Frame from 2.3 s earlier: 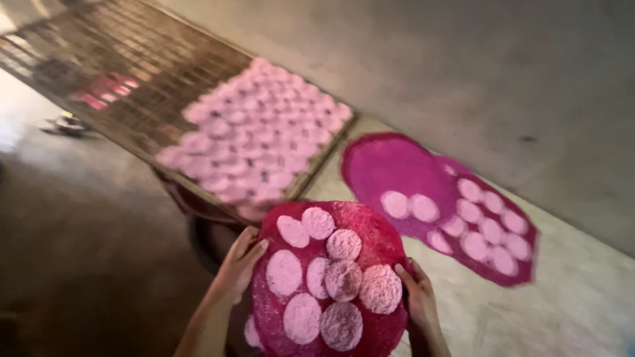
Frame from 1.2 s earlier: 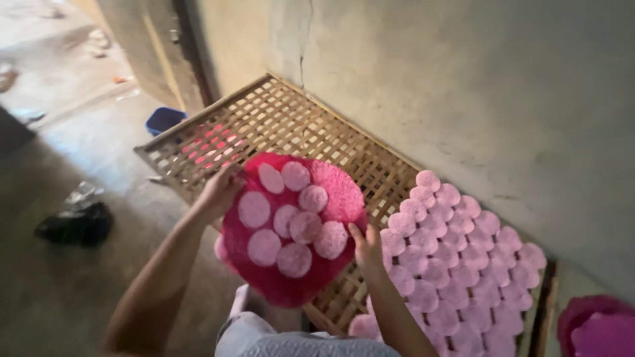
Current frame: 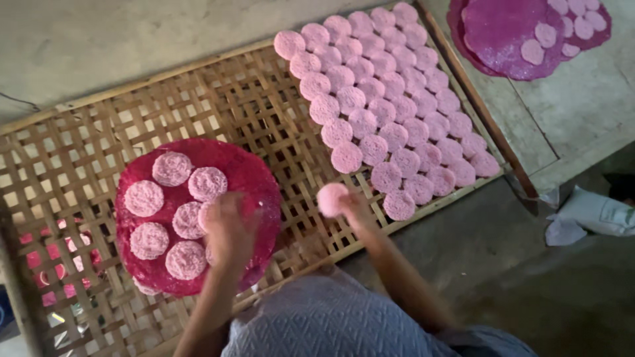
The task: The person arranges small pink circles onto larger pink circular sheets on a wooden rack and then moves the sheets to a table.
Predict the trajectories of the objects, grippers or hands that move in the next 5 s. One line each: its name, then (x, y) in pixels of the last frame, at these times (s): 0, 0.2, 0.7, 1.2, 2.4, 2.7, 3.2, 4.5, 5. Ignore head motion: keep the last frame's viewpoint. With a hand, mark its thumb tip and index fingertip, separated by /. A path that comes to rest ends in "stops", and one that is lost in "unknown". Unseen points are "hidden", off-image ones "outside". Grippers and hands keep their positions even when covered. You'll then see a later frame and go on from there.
small pink disc: (332, 199) (352, 187) (349, 170) stops
small pink disc: (209, 216) (222, 219) (263, 222) (349, 211) (365, 202) stops
small pink disc: (207, 183) (207, 183) (207, 183) (207, 183) (231, 206) (266, 75) (263, 43) stops
small pink disc: (173, 169) (173, 169) (173, 169) (173, 169) (173, 169) (173, 169) (182, 150) (277, 60) (277, 60)
small pink disc: (144, 198) (144, 198) (144, 198) (144, 198) (144, 198) (144, 198) (144, 198) (144, 198) (215, 134)
left hand: (258, 215)/(240, 198) (214, 225)/(193, 213) (262, 235)/(259, 233) (291, 239)/(284, 220) (252, 203)/(241, 192) (178, 188)/(154, 177) (190, 171)/(187, 175) (183, 208)/(170, 211) (234, 152)/(219, 152)
right hand: (336, 197)/(333, 189) (360, 183)/(360, 175) (323, 211)/(312, 211) (361, 213)/(361, 199) (256, 200)/(247, 201) (278, 88)/(275, 84) (278, 54)/(274, 35) (242, 153)/(240, 146) (239, 147)/(233, 145)

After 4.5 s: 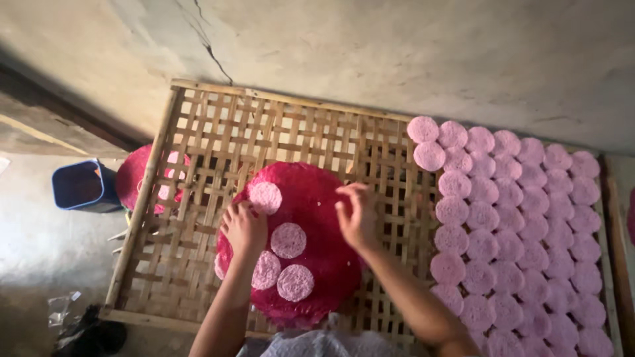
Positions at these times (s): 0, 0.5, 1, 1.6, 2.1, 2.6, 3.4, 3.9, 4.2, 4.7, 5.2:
small pink disc: (265, 197) (326, 183) (409, 172) (422, 162) stops
small pink disc: (289, 240) (289, 240) (272, 235) (364, 223) (407, 200) (424, 185) stops
small pink disc: (295, 283) (295, 283) (295, 283) (295, 283) (283, 283) (371, 257) (424, 213) stops
small pink disc: (264, 270) (264, 270) (264, 270) (264, 270) (264, 270) (264, 270) (269, 271) (358, 273) (419, 246) (429, 240) (429, 240)
small pink disc: (224, 246) (224, 246) (224, 246) (224, 246) (224, 246) (224, 246) (224, 246) (224, 246) (274, 251) (300, 278) (418, 270)
left hand: (260, 208)/(248, 203) (331, 193)/(318, 185) (260, 231)/(258, 213) (341, 264)/(337, 239) (275, 279)/(276, 264) (367, 257)/(365, 240) (276, 270)/(280, 255) (332, 288)/(328, 261) (273, 250)/(271, 222) (309, 277)/(301, 273) (334, 303)/(341, 268)
right hand: (337, 199)/(338, 192) (335, 187)/(331, 181) (420, 169)/(423, 164) (368, 222)/(367, 213) (414, 200)/(424, 185) (378, 252)/(371, 247) (376, 248)/(381, 236) (364, 263)/(352, 264) (427, 246)/(434, 238) (351, 272)/(336, 279) (426, 271)/(433, 263)

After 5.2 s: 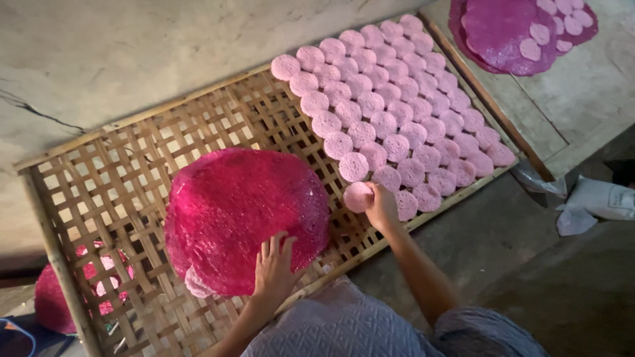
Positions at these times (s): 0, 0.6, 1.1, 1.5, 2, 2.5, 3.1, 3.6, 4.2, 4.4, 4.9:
crimson round sheet: (247, 221) (247, 221) (323, 219) (389, 171) (359, 187) (473, 99) (544, 110) stops
small pink disc: (358, 196) (383, 183) stops
small pink disc: hidden hidden hidden (313, 194) (313, 194) (283, 208) (311, 201) (374, 223) (386, 212) (394, 200) (394, 200)
small pink disc: hidden hidden (279, 166) (279, 166) (279, 166) (279, 166) (279, 166) (279, 166) (279, 166) (279, 166) (286, 153)
left hand: (306, 267)/(295, 235) (299, 261)/(287, 240) (365, 254)/(365, 241) (463, 191)/(463, 183) (304, 208)/(277, 202) (271, 208)/(245, 201) (323, 197)/(321, 203) (380, 213)/(368, 207) (339, 221)/(333, 212) (296, 200)/(291, 193) (276, 157)/(269, 141)
right hand: (366, 193)/(368, 184) (332, 220)/(338, 212) (359, 194)/(350, 183) (441, 180)/(437, 163) (406, 154)/(414, 140) (553, 101)/(561, 100) (460, 164)/(451, 164) (396, 210)/(389, 205) (407, 204)/(405, 194) (430, 189)/(432, 180) (365, 176)/(363, 172)

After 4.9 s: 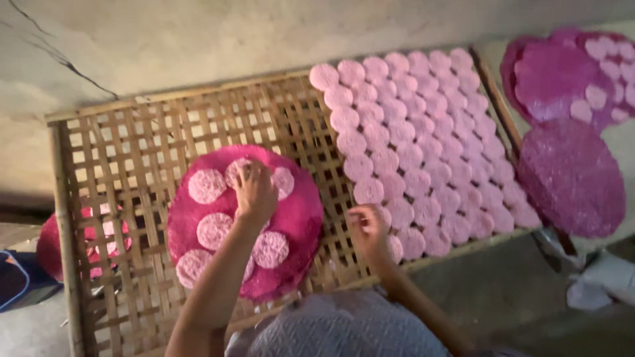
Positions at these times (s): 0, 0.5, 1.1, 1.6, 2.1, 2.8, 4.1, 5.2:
small pink disc: (280, 183) (318, 111) (301, 72) (298, 62) stops
small pink disc: (238, 173) (238, 173) (253, 158) (308, 103) (314, 88) (309, 79) stops
small pink disc: (206, 185) (206, 185) (206, 185) (217, 173) (228, 169) (318, 106) (312, 95) (312, 95)
small pink disc: (248, 228) (248, 228) (248, 228) (248, 228) (248, 228) (259, 198) (326, 130) (317, 114)
small pink disc: (270, 249) (270, 249) (270, 249) (270, 249) (270, 249) (270, 249) (277, 231) (329, 144)
left hand: (270, 185)/(266, 169) (251, 168)/(224, 152) (259, 163)/(252, 166) (234, 165)/(219, 163) (223, 174)/(213, 174) (256, 209)/(243, 193) (277, 238)/(272, 228) (221, 199)/(205, 200)
right hand: (354, 217)/(352, 212) (322, 114)/(320, 112) (301, 85)/(308, 70) (315, 108)/(309, 101) (308, 112)/(308, 94) (325, 114)/(326, 103) (328, 158)/(329, 147) (342, 148)/(344, 132)

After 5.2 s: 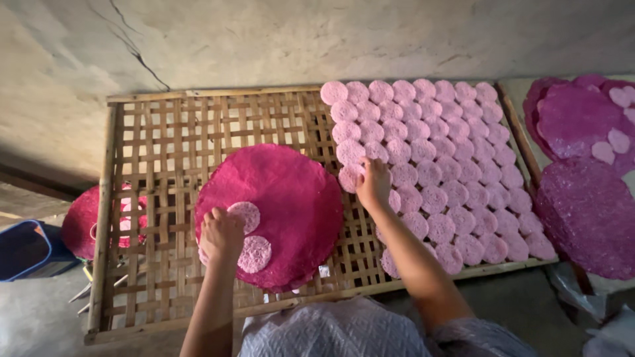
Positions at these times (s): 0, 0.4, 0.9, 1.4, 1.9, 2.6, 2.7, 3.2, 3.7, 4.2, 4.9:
bright pink round sheet: (269, 216) (269, 216) (269, 216) (269, 216) (269, 216) (249, 216) (250, 218) (249, 214) (249, 214) (227, 233) (565, 205)
small pink disc: (244, 217) (255, 215) (351, 211) (354, 209) (343, 196) stops
small pink disc: (253, 254) (253, 254) (261, 253) (257, 265) (338, 242) (352, 227) stops
small pink disc: (204, 253) (204, 253) (204, 253) (204, 253) (193, 255) (218, 292) (246, 289) (351, 257) stops
left hand: (234, 214)/(219, 213) (258, 212)/(252, 216) (273, 255)/(266, 231) (257, 266)/(256, 259) (235, 244)/(211, 232) (215, 290)/(207, 286) (240, 289)/(234, 290) (328, 284)/(319, 262) (296, 275)/(289, 256) (247, 273)/(237, 255) (197, 246)/(174, 246)
right hand: (361, 175)/(364, 159) (305, 214)/(301, 210) (358, 211)/(360, 200) (352, 217)/(354, 204) (345, 238)/(344, 224) (324, 257)/(323, 246) (311, 275)/(303, 273) (360, 255)/(358, 241) (354, 233)/(357, 221) (274, 185)/(278, 176) outside

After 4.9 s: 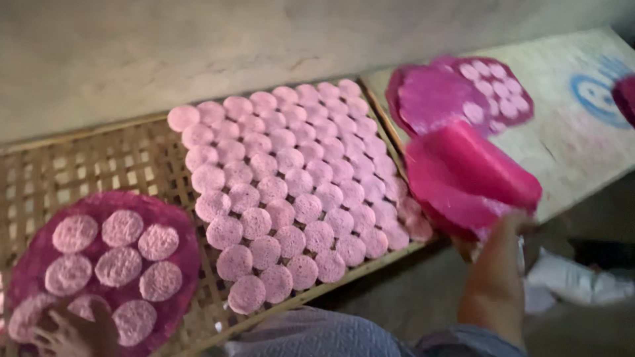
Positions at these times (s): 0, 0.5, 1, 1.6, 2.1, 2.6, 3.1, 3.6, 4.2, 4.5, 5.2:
magenta round sheet: (104, 273) (158, 255) (165, 236) (98, 216) stops
small pink disc: (122, 228) (165, 209) (163, 192) (167, 181) (202, 105) (164, 70) (107, 44) stops
small pink disc: (75, 233) (121, 214) (148, 198) (116, 194) (116, 194) (125, 191) (134, 176) (199, 126) (181, 88) stops
small pink disc: (68, 275) (116, 251) (119, 230) (88, 212) (53, 192) (53, 192) (53, 192) (53, 192) (81, 180) (110, 167) (188, 112)
left hand: (93, 306)/(61, 313) (87, 299)/(79, 309) (124, 285)/(96, 258) (86, 201)/(62, 174) (205, 119)/(205, 106) (108, 164)/(91, 148) (142, 177)/(134, 176) (171, 141)/(164, 130) (109, 205)/(92, 198) (152, 187)/(141, 182) (184, 199)/(176, 182)
right hand: (542, 205)/(545, 209) (319, 179)/(318, 175) (165, 209)/(169, 193) (184, 174)/(187, 169) (219, 109)/(221, 99) (199, 114)/(203, 101) (154, 172)/(151, 180) (214, 126)/(209, 117) (146, 189)/(141, 179) (151, 181)/(147, 196) (228, 131)/(226, 114)

